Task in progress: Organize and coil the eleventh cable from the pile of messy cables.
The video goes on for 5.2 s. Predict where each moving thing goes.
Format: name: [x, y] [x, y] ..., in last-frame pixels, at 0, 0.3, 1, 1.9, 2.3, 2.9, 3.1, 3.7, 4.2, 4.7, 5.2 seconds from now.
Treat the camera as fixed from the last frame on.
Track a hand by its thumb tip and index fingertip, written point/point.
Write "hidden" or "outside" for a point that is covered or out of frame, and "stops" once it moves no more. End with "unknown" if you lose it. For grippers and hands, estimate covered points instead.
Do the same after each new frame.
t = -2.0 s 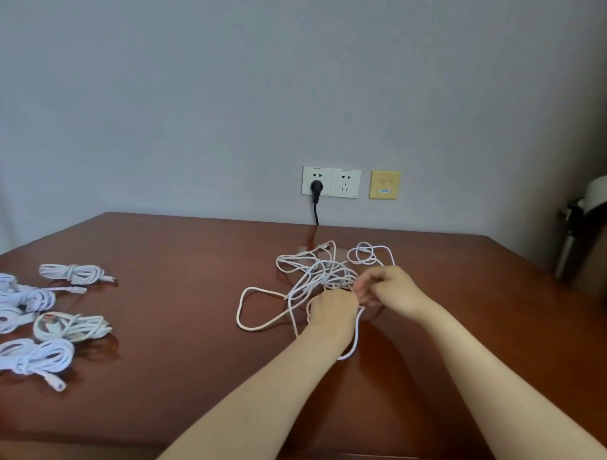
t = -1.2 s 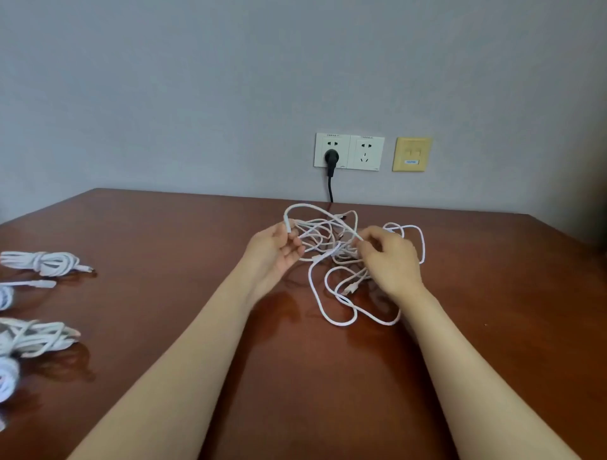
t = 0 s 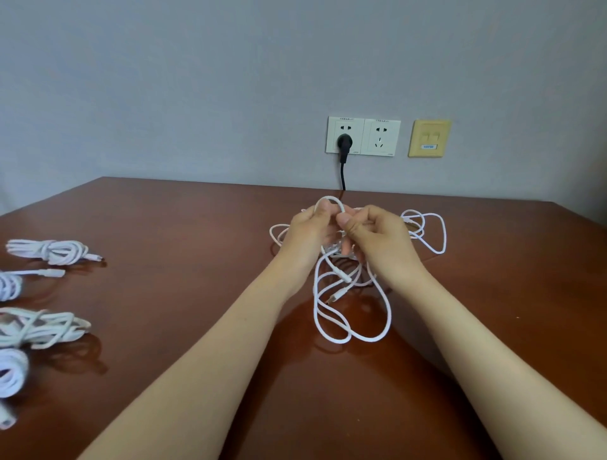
off-white USB cable: [330, 223] [310, 221] [280, 239] [318, 247] [318, 252] [327, 240] [326, 229] [318, 219] [329, 212] [298, 212] [267, 223]
left hand: [325, 199]/[352, 216] [290, 179]/[300, 196] [250, 176]/[255, 184] [330, 188]/[324, 241] [361, 237]/[323, 264] [344, 254]/[335, 271] [334, 215]/[337, 236] [327, 198]/[347, 211] [336, 197]/[341, 224] [290, 176]/[302, 189] [253, 175]/[264, 182]
right hand: [338, 212]/[348, 234] [329, 231]/[329, 229] [317, 247]/[314, 250] [315, 247]/[330, 238] [313, 273]/[344, 250] [354, 228]/[354, 237] [371, 212]/[373, 218] [339, 212]/[338, 226] [334, 219]/[339, 243] [328, 219]/[345, 241] [330, 228]/[323, 230]

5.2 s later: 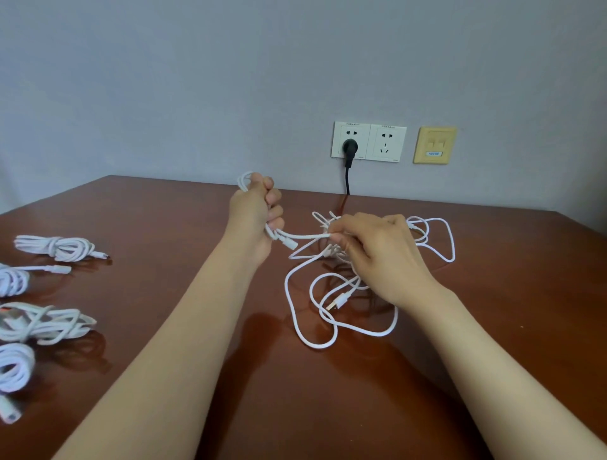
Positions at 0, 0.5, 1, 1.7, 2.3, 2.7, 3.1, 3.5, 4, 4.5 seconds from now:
off-white USB cable: [273, 226] [307, 235] [325, 252] [318, 228] [321, 236] [320, 221] [333, 224] [299, 214] [251, 227] [292, 244]
left hand: [260, 178]/[271, 184] [314, 180]/[320, 223] [380, 241]/[350, 267] [336, 206]/[324, 232] [346, 223]/[347, 249] [328, 200]/[349, 211] [343, 207]/[357, 224] [294, 190]/[311, 205] [236, 198]/[242, 192] [292, 175]/[312, 222]
right hand: [335, 232]/[328, 234] [321, 230]/[317, 239] [338, 249]/[355, 237] [358, 212]/[352, 195] [350, 221]/[339, 218] [341, 217]/[347, 218] [348, 221]/[360, 219] [330, 230]/[333, 246] [314, 251]/[343, 274] [325, 226]/[333, 245]

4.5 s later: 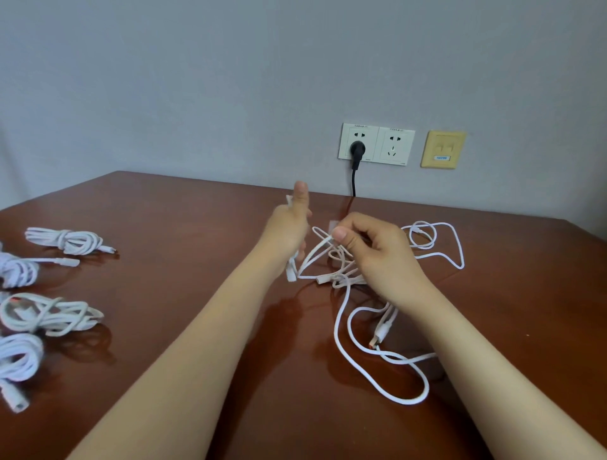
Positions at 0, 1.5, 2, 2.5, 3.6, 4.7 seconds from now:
off-white USB cable: [299, 245] [283, 216] [290, 226] [256, 216] [332, 262] [300, 218]
left hand: [301, 175]/[318, 223] [276, 175]/[293, 191] [282, 184]/[300, 204] [249, 169]/[261, 190] [384, 244]/[369, 252] [302, 178]/[315, 200]
right hand: [332, 227]/[340, 247] [336, 227]/[335, 247] [322, 247]/[326, 258] [326, 249]/[340, 268] [357, 237]/[371, 233] [348, 227]/[348, 239]

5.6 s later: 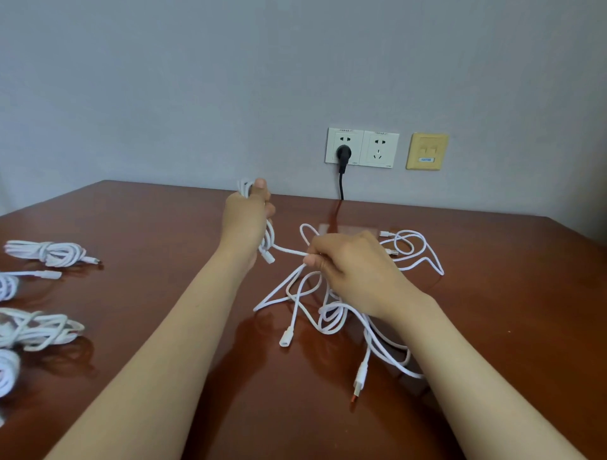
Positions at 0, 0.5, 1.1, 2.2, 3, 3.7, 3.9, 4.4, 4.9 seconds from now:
off-white USB cable: [263, 225] [301, 255] [295, 247] [307, 248] [289, 234] [273, 224] [271, 223] [302, 244] [297, 232]
loose tangled white cable: [351, 311] [351, 311] [351, 311] [351, 311] [351, 311] [376, 314] [387, 313] [405, 296] [405, 296]
left hand: [259, 179]/[268, 201] [328, 197]/[315, 255] [327, 198]/[320, 243] [336, 214]/[339, 240] [294, 192]/[305, 212] [262, 172]/[277, 191] [262, 169]/[277, 189] [335, 196]/[318, 244] [318, 184]/[312, 224]
right hand: [302, 248]/[309, 259] [301, 253]/[332, 242] [315, 249]/[340, 249] [341, 217]/[339, 241] [320, 235]/[322, 260] [314, 236]/[339, 251] [316, 232]/[338, 253] [312, 243]/[323, 244] [326, 257]/[324, 245]

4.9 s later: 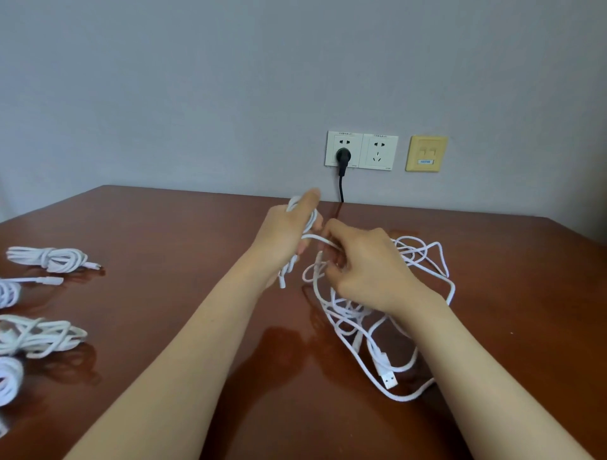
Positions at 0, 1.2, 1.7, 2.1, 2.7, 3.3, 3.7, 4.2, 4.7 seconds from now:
off-white USB cable: [299, 235] [313, 263] [291, 241] [275, 233] [266, 233] [251, 227] [238, 228] [253, 231] [261, 226]
loose tangled white cable: [375, 313] [375, 313] [375, 313] [375, 313] [375, 313] [405, 280] [379, 264] [357, 281] [355, 276]
left hand: [319, 188]/[314, 227] [339, 201]/[338, 261] [316, 200]/[321, 226] [276, 180]/[290, 199] [267, 186]/[275, 207] [231, 172]/[244, 195] [216, 175]/[230, 199] [233, 182]/[244, 203] [243, 173]/[255, 192]
right hand: [327, 260]/[326, 248] [330, 227]/[345, 223] [346, 222]/[353, 252] [343, 223]/[347, 256] [335, 243]/[331, 252] [337, 251]/[328, 239] [347, 255]/[322, 234] [324, 252]/[323, 248] [354, 232]/[350, 217]

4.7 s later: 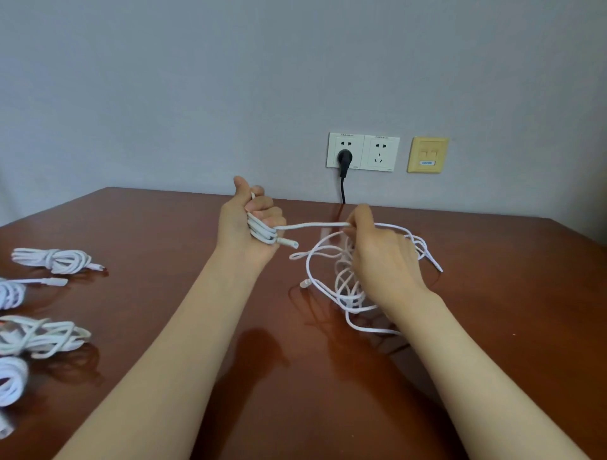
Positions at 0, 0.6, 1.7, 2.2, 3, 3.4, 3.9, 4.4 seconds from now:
off-white USB cable: [263, 228] [283, 246] [322, 280] [327, 279] [339, 270] [366, 258] [383, 250] [332, 229]
loose tangled white cable: [356, 277] [365, 316] stops
left hand: [245, 175]/[257, 194] [279, 191]/[286, 214] unknown
right hand: [355, 234]/[351, 219] [366, 242]/[340, 225] [331, 230]/[340, 250] [339, 223]/[358, 253] [364, 218]/[379, 254] [382, 214]/[389, 246] [371, 212]/[369, 227] [336, 230]/[326, 249]

